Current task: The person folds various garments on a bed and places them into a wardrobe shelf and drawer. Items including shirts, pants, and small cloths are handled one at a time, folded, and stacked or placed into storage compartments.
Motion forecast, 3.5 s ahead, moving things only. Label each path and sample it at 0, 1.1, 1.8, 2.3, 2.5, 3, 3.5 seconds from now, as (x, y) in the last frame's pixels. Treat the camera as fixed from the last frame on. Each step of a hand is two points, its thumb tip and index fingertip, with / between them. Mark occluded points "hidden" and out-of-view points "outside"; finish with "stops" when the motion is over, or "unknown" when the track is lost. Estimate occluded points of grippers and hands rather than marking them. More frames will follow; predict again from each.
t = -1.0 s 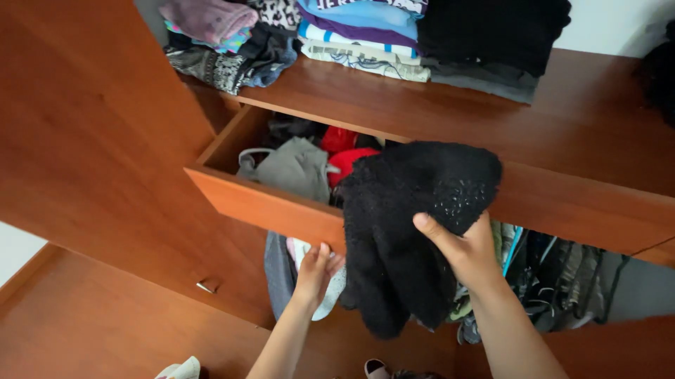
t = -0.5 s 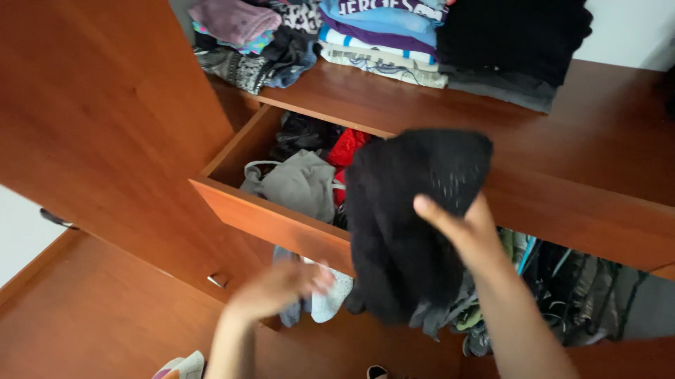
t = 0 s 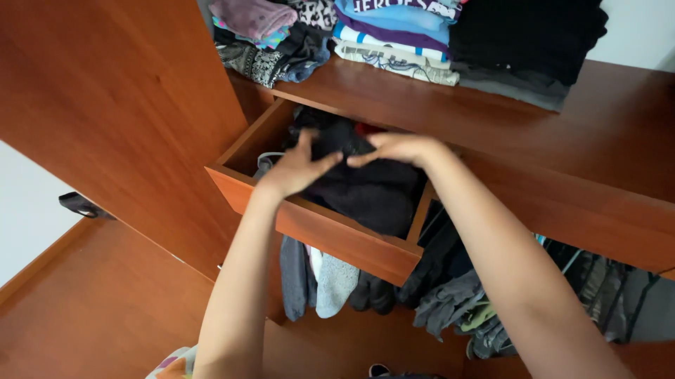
black folded garment: (364, 184) (340, 179) (333, 153) (351, 134) (351, 134) (351, 134) hidden
wooden drawer: (314, 227) (314, 227) (321, 211) (335, 189) (340, 182) (348, 169) (358, 153)
left hand: (347, 154)/(320, 134) (331, 191)/(326, 148) (316, 217)/(331, 162) (332, 185)/(337, 136) (337, 178)/(334, 141) (345, 166)/(336, 132) (354, 147)/(345, 102)
right hand: (340, 165)/(350, 146) (349, 220)/(335, 158) (355, 227)/(340, 164) (362, 192)/(368, 150) (362, 179)/(370, 140) (369, 166)/(382, 139) (377, 150)/(396, 112)

